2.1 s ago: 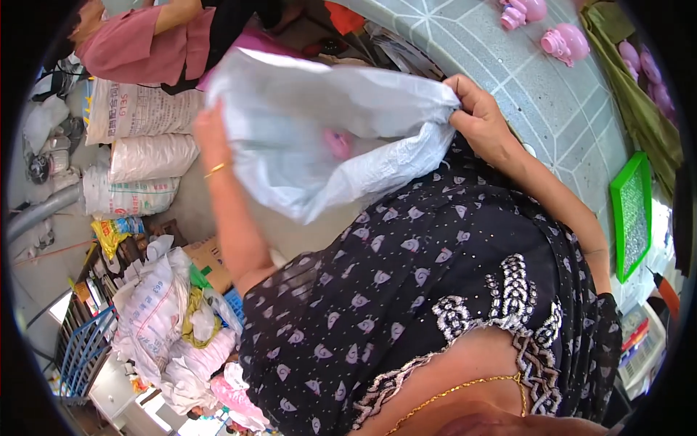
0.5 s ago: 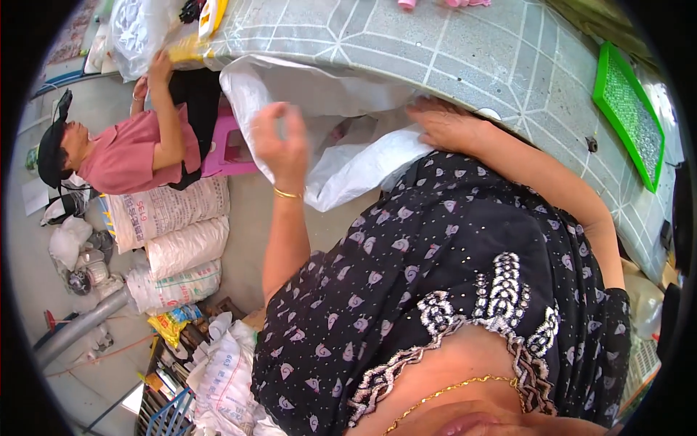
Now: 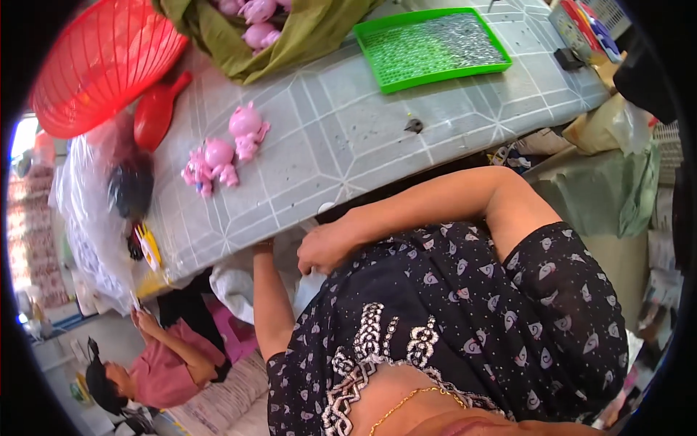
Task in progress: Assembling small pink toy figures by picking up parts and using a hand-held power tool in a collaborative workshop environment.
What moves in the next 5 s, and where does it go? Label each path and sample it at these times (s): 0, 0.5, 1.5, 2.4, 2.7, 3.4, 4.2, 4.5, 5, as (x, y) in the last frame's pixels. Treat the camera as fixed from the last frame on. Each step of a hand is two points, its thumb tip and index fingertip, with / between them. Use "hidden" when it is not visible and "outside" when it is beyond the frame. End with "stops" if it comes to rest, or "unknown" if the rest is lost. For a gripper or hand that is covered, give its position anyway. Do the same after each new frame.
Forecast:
white woven plastic sack: (256, 278) (259, 285) (218, 250) stops
green perforated tray of screws: (431, 48) (431, 48) (430, 61) (418, 85) (413, 79) stops
left hand: (270, 231)/(264, 219) (280, 269)/(277, 260) (392, 105)/(379, 82) (380, 117)/(364, 94) (379, 117)/(364, 95) (374, 123)/(363, 95) (377, 118)/(362, 95) (376, 123)/(363, 95) (376, 117)/(359, 95)
right hand: (325, 272)/(316, 270) (477, 53)/(469, 40) (426, 96)/(419, 85) (426, 41)/(424, 37) (421, 41)/(422, 38) (420, 41)/(423, 39) (454, 4)/(464, 5) (419, 34)/(416, 31) (421, 43)/(416, 38)

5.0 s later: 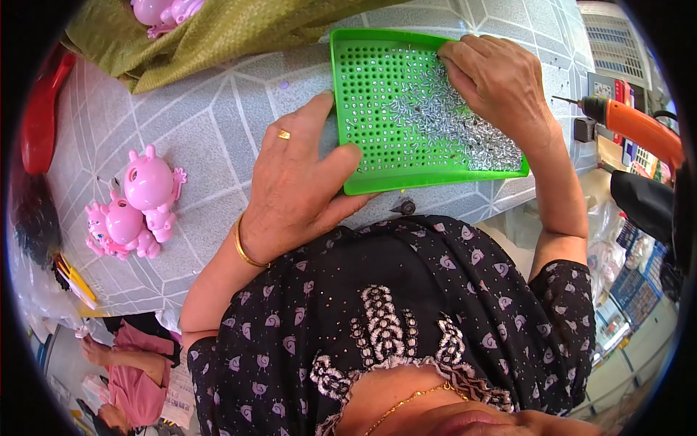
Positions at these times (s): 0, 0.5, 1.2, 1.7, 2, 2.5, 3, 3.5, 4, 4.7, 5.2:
right hand: (455, 60)/(453, 52) (455, 62)/(452, 53) (458, 67)/(462, 62) (538, 57)/(541, 58) (479, 125)/(484, 116) (461, 137)/(453, 120) (441, 144)/(437, 135) (442, 107)/(436, 93) (435, 109)/(434, 103) (497, 85)/(472, 76) (501, 80)/(471, 67)

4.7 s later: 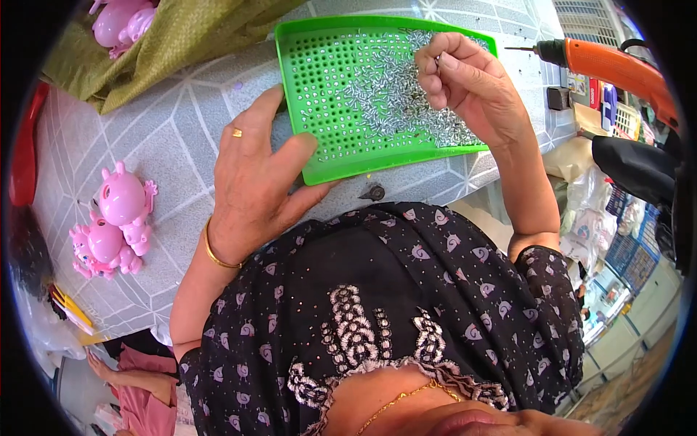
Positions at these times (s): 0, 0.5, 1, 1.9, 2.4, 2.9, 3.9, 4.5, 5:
right hand: (451, 57)/(424, 52) (456, 52)/(423, 43) (440, 69)/(417, 69) (425, 101)/(423, 89) (417, 89)/(414, 74) (413, 106)/(408, 96) (430, 85)/(418, 81) (439, 73)/(411, 61) (424, 78)/(419, 67)

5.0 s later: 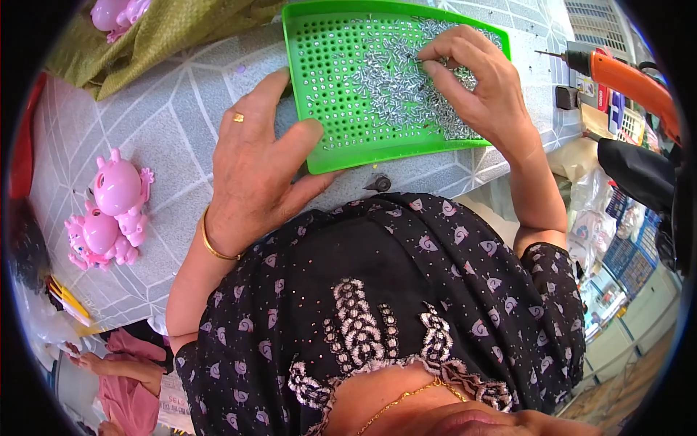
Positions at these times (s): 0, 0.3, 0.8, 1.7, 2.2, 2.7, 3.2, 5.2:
left hand: (325, 164)/(312, 129) (325, 165)/(312, 129) (339, 165)/(317, 95) (381, 37)/outside (352, 36)/(341, 3) (353, 35)/(342, 2) (350, 33)/(342, 2) (350, 29)/(342, 1)
right hand: (434, 67)/(430, 55) (421, 58)/(422, 47) (421, 53)/(424, 44) (518, 17)/(512, 20) (433, 93)/(435, 87) (434, 88)/(429, 80) (423, 86)/(422, 78) (456, 60)/(449, 61)

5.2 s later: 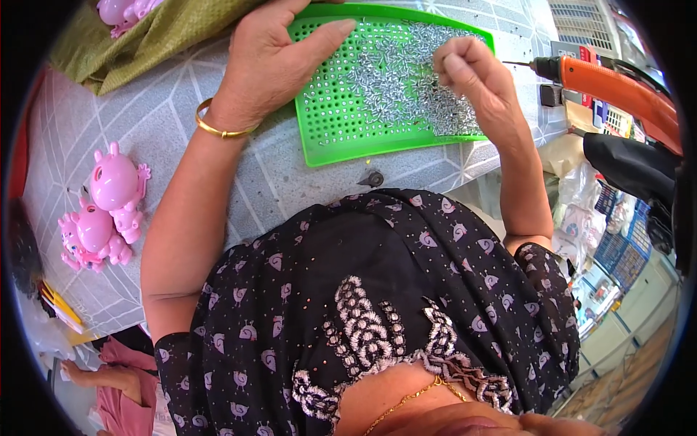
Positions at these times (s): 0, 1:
right hand: (448, 60)/(440, 62) (396, 53)/(397, 35)

